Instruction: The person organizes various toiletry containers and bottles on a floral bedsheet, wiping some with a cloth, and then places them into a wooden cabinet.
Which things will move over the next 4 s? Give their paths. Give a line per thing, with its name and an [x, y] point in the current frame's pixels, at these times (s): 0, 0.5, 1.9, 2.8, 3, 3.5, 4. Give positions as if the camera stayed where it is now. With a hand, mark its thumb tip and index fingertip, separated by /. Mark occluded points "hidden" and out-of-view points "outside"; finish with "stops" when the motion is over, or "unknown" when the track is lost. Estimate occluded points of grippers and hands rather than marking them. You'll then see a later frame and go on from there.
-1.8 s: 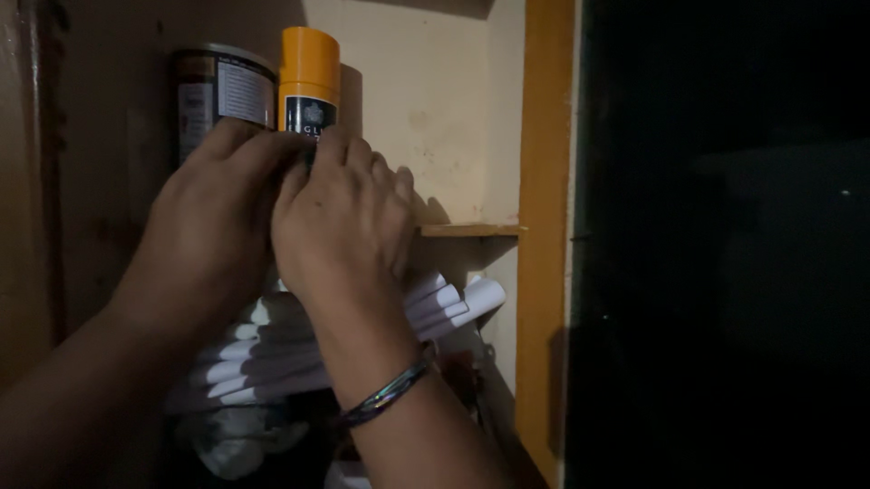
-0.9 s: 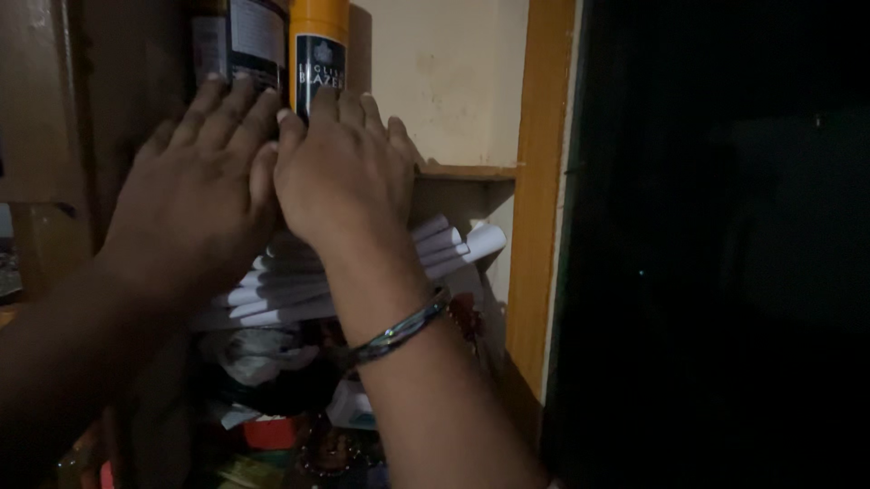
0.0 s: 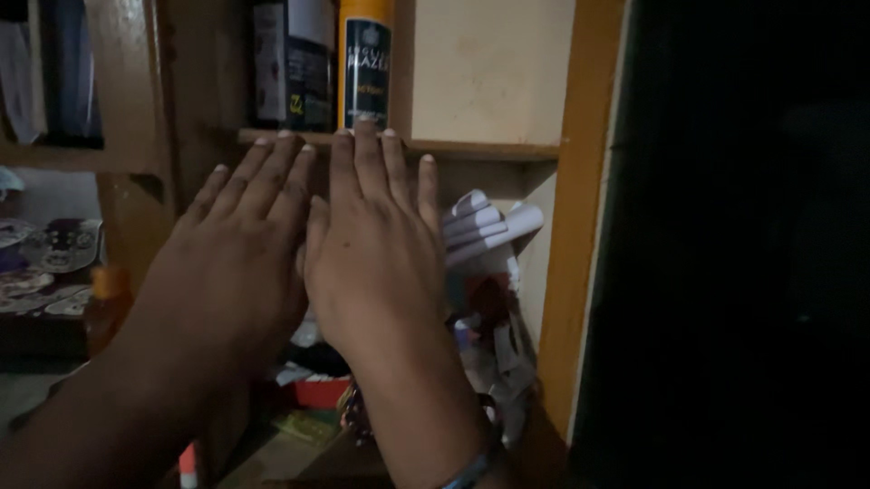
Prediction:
left hand: [309, 233]/[298, 150] [188, 317]/[177, 215] unknown
right hand: [319, 193]/[351, 135] [201, 270]/[226, 202] unknown

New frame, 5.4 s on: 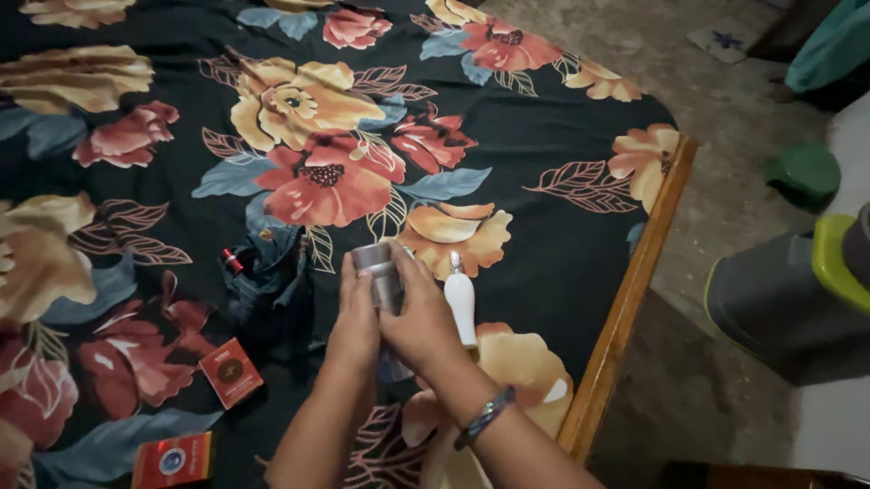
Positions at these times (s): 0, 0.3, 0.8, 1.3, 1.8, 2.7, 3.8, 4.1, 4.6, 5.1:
silver spray can with blue lettering: [383, 307] [405, 310] [446, 333] outside hidden hidden hidden hidden hidden hidden
left hand: [360, 280]/[350, 262] [375, 273]/[362, 241] [412, 255]/[389, 211] [563, 320]/[536, 244] outside unknown
right hand: [377, 295]/[390, 238] [394, 304]/[410, 223] [455, 378]/[476, 231] outside/[765, 328] unknown

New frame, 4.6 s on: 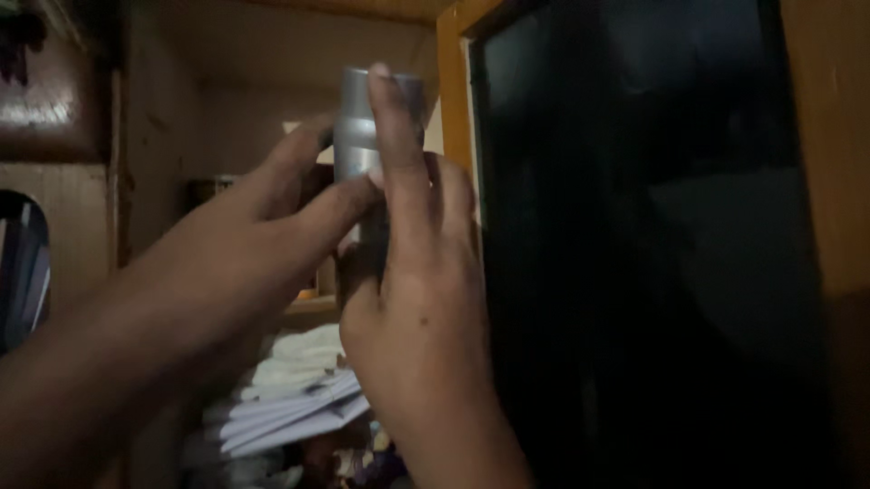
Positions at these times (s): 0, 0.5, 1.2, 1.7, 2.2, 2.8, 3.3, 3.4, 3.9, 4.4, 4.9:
silver spray can with blue lettering: [367, 197] [360, 175] [387, 185] [386, 187] [384, 191] [376, 190] [377, 208] [377, 208] [377, 208] [377, 208] hidden
left hand: [365, 185]/[350, 136] [349, 203]/[355, 179] [359, 220]/[357, 206] [357, 235]/[357, 199] [354, 252]/[354, 214] [343, 248]/[348, 224] [361, 259]/[350, 261] [361, 263]/[351, 267] [299, 308]/[289, 248] [252, 357]/[245, 291] [191, 391]/[170, 323]
right hand: [359, 253]/[386, 86] [375, 226]/[364, 79] [370, 215]/[437, 116] [377, 217]/[412, 172] [373, 243]/[412, 196] [372, 241]/[391, 223] [369, 220]/[396, 204] [371, 225]/[395, 207] [291, 284]/[319, 241] [253, 328]/[266, 295] [193, 353]/[187, 350]

